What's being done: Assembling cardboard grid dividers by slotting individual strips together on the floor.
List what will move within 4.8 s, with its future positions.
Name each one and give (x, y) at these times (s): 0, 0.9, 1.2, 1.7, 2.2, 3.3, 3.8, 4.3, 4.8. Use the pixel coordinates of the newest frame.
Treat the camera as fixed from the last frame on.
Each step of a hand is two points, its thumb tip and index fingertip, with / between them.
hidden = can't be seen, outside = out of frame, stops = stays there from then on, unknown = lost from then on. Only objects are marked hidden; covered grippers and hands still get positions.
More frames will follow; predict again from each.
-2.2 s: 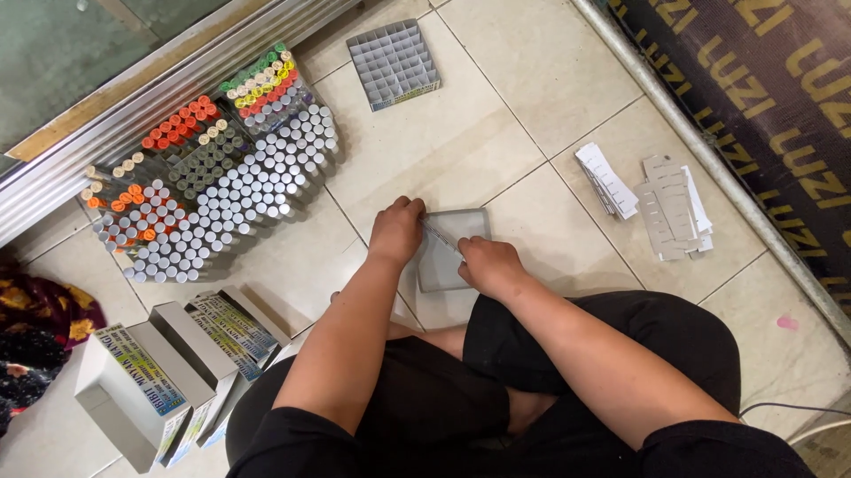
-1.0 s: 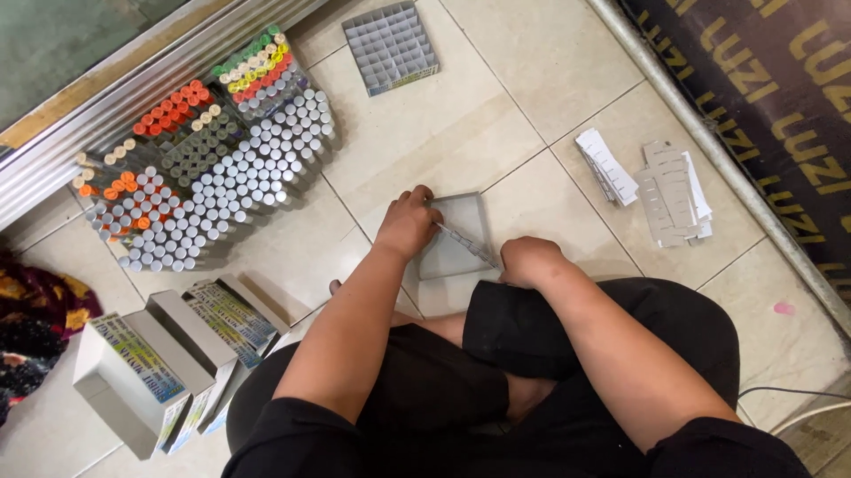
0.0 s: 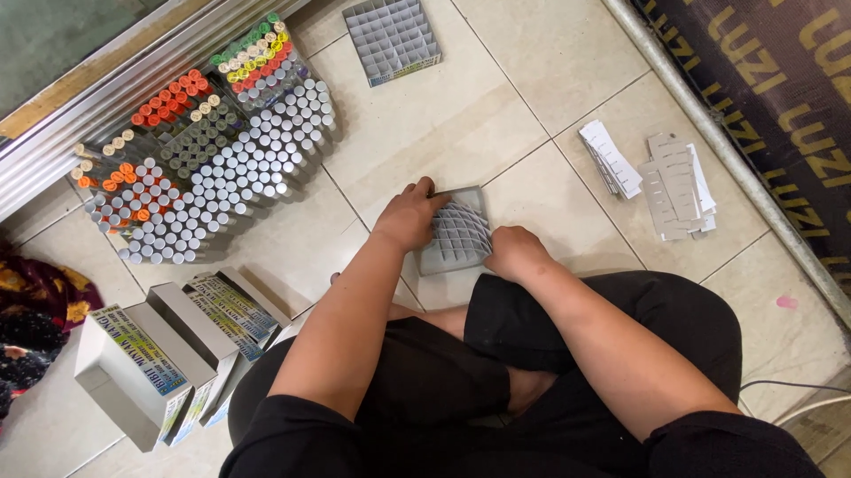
gray cardboard grid divider: (460, 231) (453, 229) (452, 230) (451, 231) (451, 230) (447, 227) (446, 223) stops
left hand: (426, 228)/(446, 203) (416, 241)/(447, 196) (421, 244)/(446, 197) (414, 241)/(447, 198) (417, 242)/(448, 197) (400, 214)/(401, 207) (404, 215)/(402, 211) (403, 216)/(400, 209) (404, 215)/(396, 207)
right hand: (494, 259)/(503, 261) (481, 255)/(495, 249) (481, 258)/(492, 243) (475, 261)/(495, 238) (487, 256)/(485, 253) (484, 269)/(483, 255) (482, 267)/(480, 250) (486, 263)/(481, 247) (476, 248)/(483, 246)

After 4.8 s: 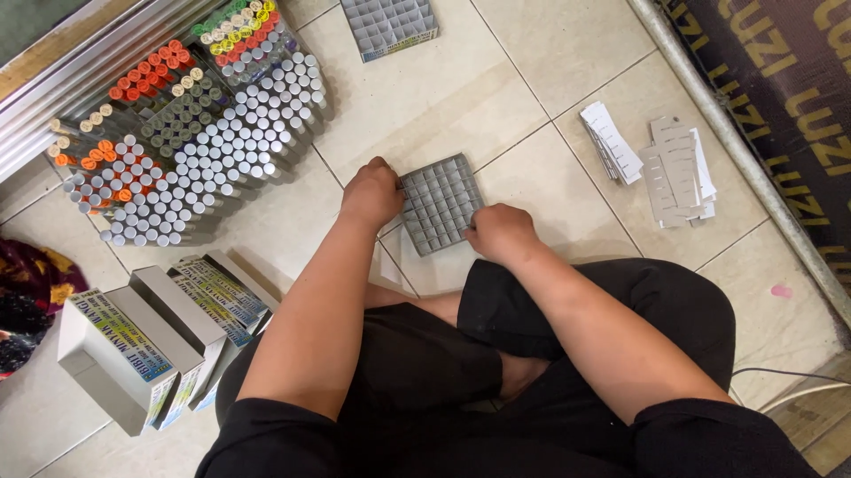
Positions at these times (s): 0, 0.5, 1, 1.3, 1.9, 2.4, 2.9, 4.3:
left hand: (398, 199)/(390, 191) (399, 194)/(388, 183) (393, 201)/(398, 200) (396, 219)/(405, 219) (411, 226)/(403, 215) (408, 221)/(403, 216) (408, 223)/(402, 219) (414, 226)/(399, 240)
right hand: (471, 234)/(479, 232) (467, 233)/(479, 239) (487, 213)/(491, 210) (495, 211)/(492, 206) (489, 212)/(483, 209) (488, 212)/(485, 209) (487, 212)/(483, 210) (481, 209)/(489, 212)

